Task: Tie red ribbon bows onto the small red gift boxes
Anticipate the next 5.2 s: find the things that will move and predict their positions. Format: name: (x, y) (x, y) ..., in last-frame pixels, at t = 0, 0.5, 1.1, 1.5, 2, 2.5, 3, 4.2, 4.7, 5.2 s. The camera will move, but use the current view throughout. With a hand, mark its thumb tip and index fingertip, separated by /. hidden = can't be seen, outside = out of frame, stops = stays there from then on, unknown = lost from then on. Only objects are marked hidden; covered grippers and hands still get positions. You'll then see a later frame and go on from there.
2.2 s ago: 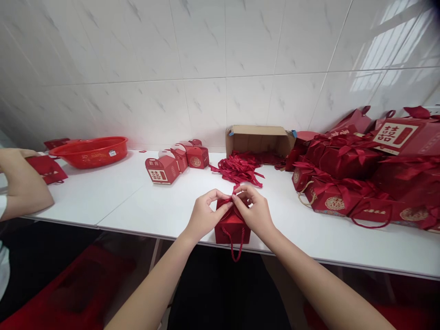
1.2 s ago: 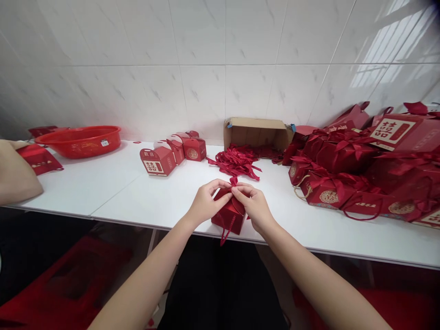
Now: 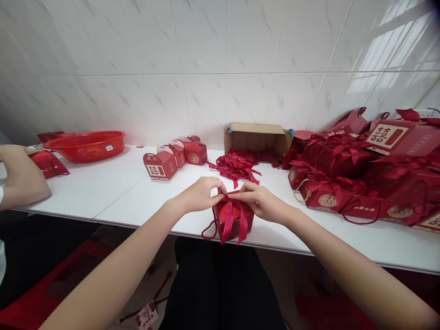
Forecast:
left hand: (222, 195)/(227, 197) (224, 198)/(223, 204) (235, 195)/(232, 201) (240, 202)/(232, 200) (235, 196)/(220, 203) (238, 196)/(228, 198) (236, 199)/(229, 200) (236, 199)/(229, 198) (233, 198)/(223, 198) (234, 201)/(226, 203)
right hand: (243, 200)/(228, 200) (242, 206)/(228, 209) (243, 205)/(228, 210) (243, 196)/(249, 190) (243, 198)/(248, 190) (242, 193)/(250, 189) (248, 194)/(250, 190) (241, 196)/(244, 201) (239, 189)/(241, 193) (239, 191)/(246, 197)

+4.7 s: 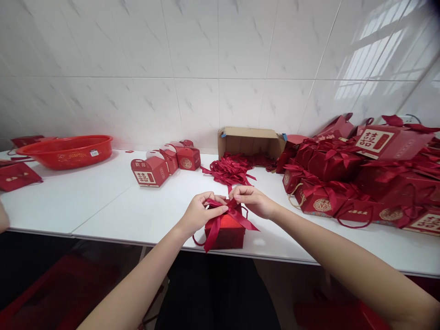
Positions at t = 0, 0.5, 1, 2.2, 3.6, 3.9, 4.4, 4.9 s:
small red gift box with gold emblem and ribbon bow: (225, 229) (225, 231) (226, 232) (254, 191) (338, 140) stops
small red gift box with cord handle: (17, 175) (17, 175) (17, 175) (17, 175) (145, 192) (162, 195) (187, 192) (186, 186)
short red ribbon strip: hidden hidden hidden hidden hidden (180, 186) (180, 186) (212, 186)
left hand: (228, 208)/(217, 208) (229, 211)/(221, 212) (229, 211)/(216, 212) (206, 211)/(204, 203) (158, 187)/(137, 181) (166, 198)/(161, 190) (192, 208)/(174, 185) (195, 213)/(184, 188)
right hand: (235, 198)/(237, 202) (234, 201)/(241, 206) (228, 207)/(237, 217) (266, 200)/(268, 171) (242, 204)/(233, 196) (239, 206)/(231, 201) (228, 205)/(221, 203) (215, 189)/(215, 191)

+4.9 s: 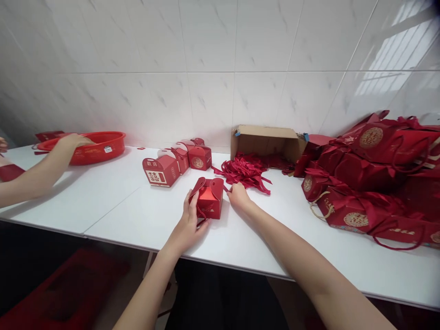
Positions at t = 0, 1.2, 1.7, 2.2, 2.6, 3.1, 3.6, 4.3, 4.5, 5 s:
small red gift box with cord handle: (208, 199) (215, 200) (214, 208) (216, 214) (219, 214) (222, 215) (223, 216) (222, 216) (221, 213) (224, 221)
long red satin ribbon: hidden hidden (277, 163) (275, 188) (270, 229) (266, 230) (267, 231) (246, 231) (257, 216) (231, 210)
short red ribbon strip: (226, 189) (296, 179) stops
left hand: (209, 218)/(197, 191) (201, 211)/(197, 196) (200, 213)/(199, 199) (203, 214)/(203, 193) (214, 201)/(221, 193) (218, 201)/(224, 194) (220, 201)/(225, 194) (214, 181)/(215, 174) (208, 195)/(204, 187) (204, 196)/(199, 192)
right hand: (229, 192)/(228, 193) (270, 178)/(270, 176) (282, 154)/(279, 157) unknown

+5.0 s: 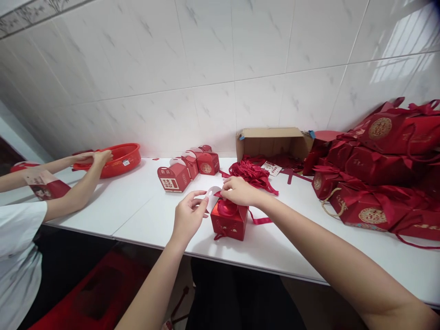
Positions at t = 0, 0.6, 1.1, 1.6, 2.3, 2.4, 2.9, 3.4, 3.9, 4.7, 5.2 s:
long red satin ribbon: (237, 209) (238, 211) (243, 213) (225, 197) (238, 202) (239, 202) (238, 198) stops
left hand: (210, 197)/(207, 194) (213, 200)/(209, 195) (213, 194)/(211, 198) (183, 213)/(180, 216) (219, 201)/(213, 209) (214, 200)/(210, 205) (215, 204)/(219, 213) (186, 185)/(190, 182) (210, 145)/(208, 143) (221, 138)/(218, 135) (219, 135)/(217, 133)
right hand: (221, 193)/(228, 201) (218, 196)/(224, 204) (215, 195)/(216, 202) (249, 188)/(248, 188) (260, 203)/(268, 210) (262, 202)/(268, 207) (270, 204)/(261, 210) (288, 191)/(287, 189) (269, 140)/(267, 140) (259, 119)/(256, 129) (255, 119)/(256, 129)

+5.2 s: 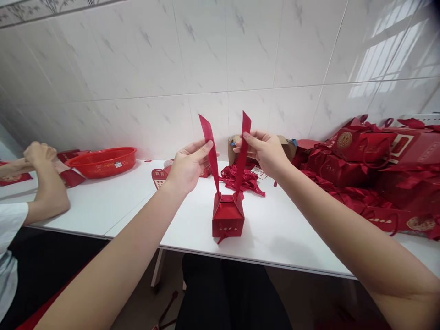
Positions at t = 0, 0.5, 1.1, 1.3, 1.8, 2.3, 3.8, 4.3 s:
long red satin ribbon: (228, 194) (223, 155) (221, 167) (230, 181) (228, 203) (227, 205) (231, 206) (233, 208)
left hand: (213, 143)/(212, 141) (226, 156)/(219, 144) (217, 162)/(211, 147) (200, 177)/(189, 159) (194, 206)/(194, 202) (220, 206)/(217, 200) (223, 207)/(211, 213) (225, 217)/(205, 215)
right hand: (242, 132)/(243, 139) (226, 151)/(228, 160) (233, 169)/(223, 165) (260, 172)/(256, 173) (271, 193)/(268, 190) (230, 211)/(230, 200) (243, 206)/(256, 209) (250, 204)/(263, 206)

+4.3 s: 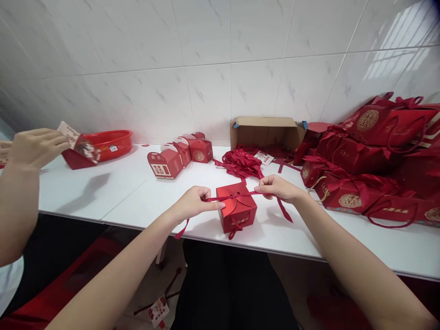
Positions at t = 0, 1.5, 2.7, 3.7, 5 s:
small red gift box with cord handle: (236, 208) (237, 209) (237, 216) stops
left hand: (225, 205)/(203, 202) (225, 193)/(215, 194) (232, 191)/(230, 187) (234, 195)/(230, 193) (235, 197)/(236, 196)
right hand: (254, 190)/(268, 193) (238, 185)/(237, 192) (234, 190)/(241, 202) (236, 195)/(234, 195) (237, 192)/(233, 200)

